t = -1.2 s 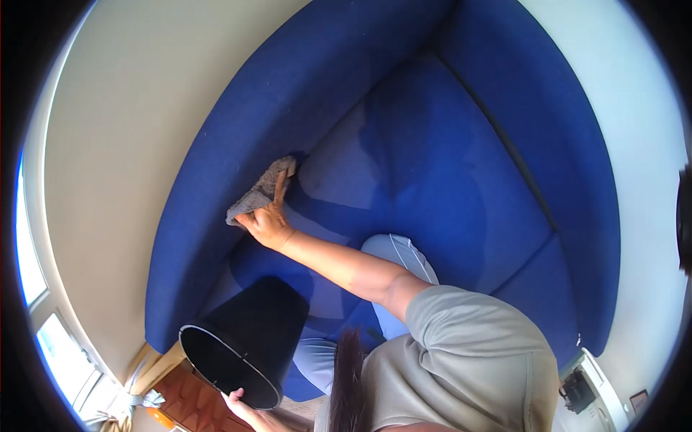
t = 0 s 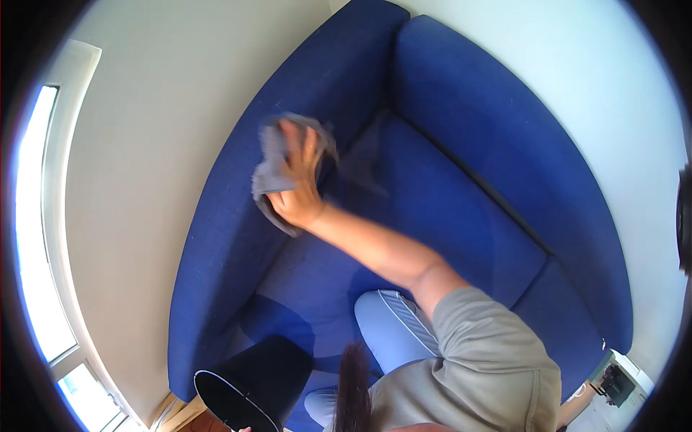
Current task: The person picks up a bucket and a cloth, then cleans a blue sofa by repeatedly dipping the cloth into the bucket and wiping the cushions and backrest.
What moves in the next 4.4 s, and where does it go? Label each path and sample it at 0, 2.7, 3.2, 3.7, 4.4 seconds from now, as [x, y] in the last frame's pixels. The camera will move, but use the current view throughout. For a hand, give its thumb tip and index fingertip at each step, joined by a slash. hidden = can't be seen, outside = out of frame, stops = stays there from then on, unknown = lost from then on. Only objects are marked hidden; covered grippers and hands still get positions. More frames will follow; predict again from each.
black plastic bucket: [255, 384] [262, 382] [263, 385] [272, 396] [277, 406]
gray cleaning cloth: [290, 167] [275, 231] [244, 273] [246, 278] [233, 318]
left hand: [249, 426]/[236, 414] [257, 421]/[244, 410] [262, 423]/[249, 410] [268, 427]/[255, 415] outside/[270, 427]
right hand: [259, 179]/[270, 135] [260, 236]/[265, 223] [229, 255]/[242, 239] [241, 285]/[237, 274] [232, 326]/[231, 331]

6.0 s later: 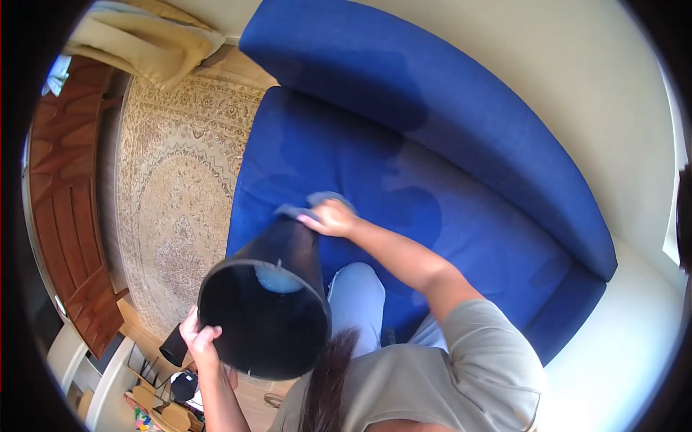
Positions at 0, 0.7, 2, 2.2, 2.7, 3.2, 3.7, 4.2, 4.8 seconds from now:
black plastic bucket: [268, 302] [255, 294] [507, 374] [509, 387] [510, 387] [512, 399] [505, 403] [506, 394] [514, 385]
gray cleaning cloth: [319, 206] [468, 229] [458, 322] [457, 330] [481, 376] hidden hidden hidden [490, 377]
left hand: [211, 333]/[208, 305] [213, 334]/[191, 303] [475, 404]/[504, 379] [488, 407]/[515, 387] [496, 399]/[520, 383] [502, 404]/[519, 391] [503, 404]/[517, 391] [509, 395]/[521, 383] [508, 389]/[521, 375]
right hand: [302, 220]/[317, 222] [470, 226]/[469, 227] [437, 336]/[433, 322] [443, 335]/[439, 322] [463, 391]/[458, 375] [446, 305]/[444, 298] [453, 370]/[448, 357] [452, 383]/[446, 375] [481, 377]/[477, 375]

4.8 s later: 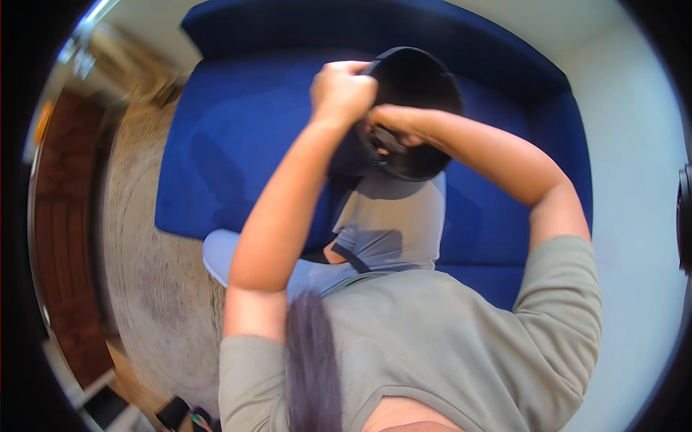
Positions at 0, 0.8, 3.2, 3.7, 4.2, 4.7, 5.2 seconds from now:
black plastic bucket: [409, 108] [325, 109] hidden hidden [310, 117] [312, 108] [331, 106]
gray cleaning cloth: [387, 138] [512, 210] [522, 131] [492, 217] [512, 130] [491, 240] [481, 250]
left hand: [366, 80]/[371, 68] [268, 86]/[279, 67] unknown
right hand: [364, 131]/[361, 137] [498, 219]/[518, 210] [516, 127]/[526, 124] [475, 233]/[489, 209] [503, 122]/[512, 116] [486, 243]/[500, 230] [477, 245]/[496, 236]

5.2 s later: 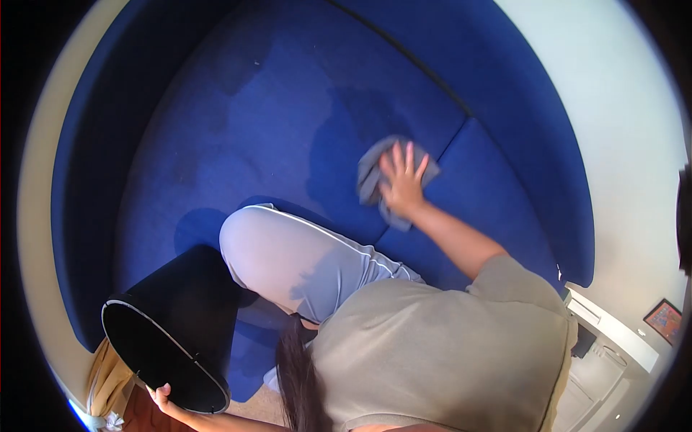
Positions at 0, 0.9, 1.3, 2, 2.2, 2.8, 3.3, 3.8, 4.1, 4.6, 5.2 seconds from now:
black plastic bucket: [175, 329] [180, 336] [185, 340] [188, 343] [189, 344] [189, 331] [174, 371] [207, 396] [211, 392] [202, 382] [199, 377]
gray cleaning cloth: [391, 178] [265, 97] [260, 30] [245, 30] [159, 166] [263, 47] [106, 335] hidden hidden hidden hidden
right hand: [383, 177]/[390, 145] [256, 121]/[250, 91] [239, 37]/[245, 17] [215, 37]/[237, 10] [152, 181]/[146, 153] [238, 58]/[255, 36] [103, 340]/[105, 338] unknown

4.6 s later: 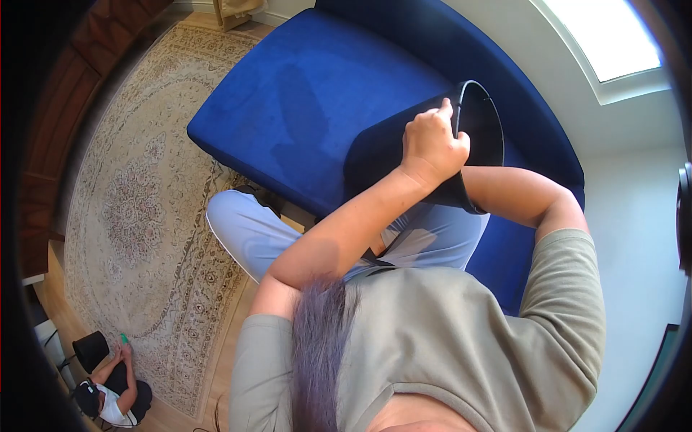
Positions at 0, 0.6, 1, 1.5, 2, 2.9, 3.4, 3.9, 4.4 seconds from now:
black plastic bucket: [430, 149] [432, 146] [437, 127] [320, 98] [166, 128] [163, 220] [173, 179] [159, 173] [168, 177]
gray cleaning cloth: hidden hidden [432, 158] [434, 25] [314, 49] [220, 95] [297, 21] [288, 28] [210, 106]
left hand: [457, 133]/[444, 103] [447, 117]/[439, 107] [413, 99]/[413, 90] [252, 93]/[262, 66] [111, 154]/[108, 139] [152, 244]/[140, 241] [161, 207]/[154, 206] [158, 193]/[146, 200] [158, 198]/[153, 197]
right hand: [407, 183]/[395, 186] [403, 175]/[391, 178] [403, 151]/[394, 155] [441, 13]/[424, 16] [312, 58]/[316, 41] [210, 109]/[206, 100] [279, 29]/[280, 27] [282, 35]/[282, 33] [197, 124]/[190, 118]

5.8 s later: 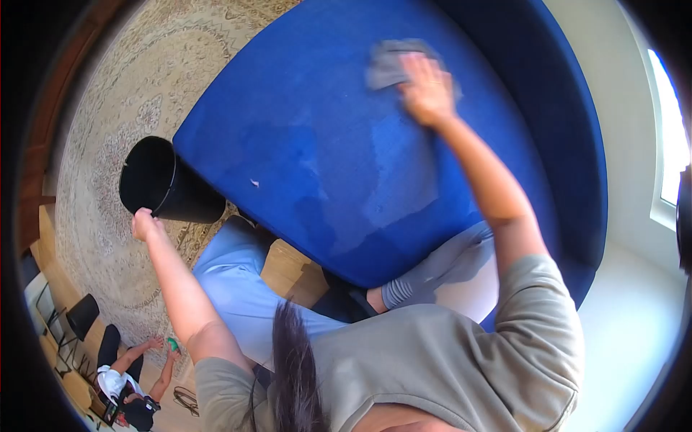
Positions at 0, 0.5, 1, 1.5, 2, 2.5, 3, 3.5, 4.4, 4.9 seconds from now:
black plastic bucket: [166, 184] [158, 181] [163, 180] [121, 215] [127, 192] [275, 197] [433, 379] outside [452, 401] [463, 378]
gray cleaning cloth: [409, 67] [271, 209] [364, 68] [480, 122] [508, 280] [439, 314] [539, 395] hidden hidden hidden
left hand: [146, 209]/[142, 211] [142, 211]/[136, 208] [142, 211]/[134, 206] [89, 267]/[73, 248] unknown
right hand: [401, 87]/[405, 60] [277, 236]/[250, 214] [345, 99]/[343, 74] [466, 139]/[474, 119] [504, 267]/[511, 273] [429, 324]/[448, 311] [540, 401]/[543, 388] [356, 324]/[369, 310] [331, 310]/[341, 293] [322, 307]/[331, 289]

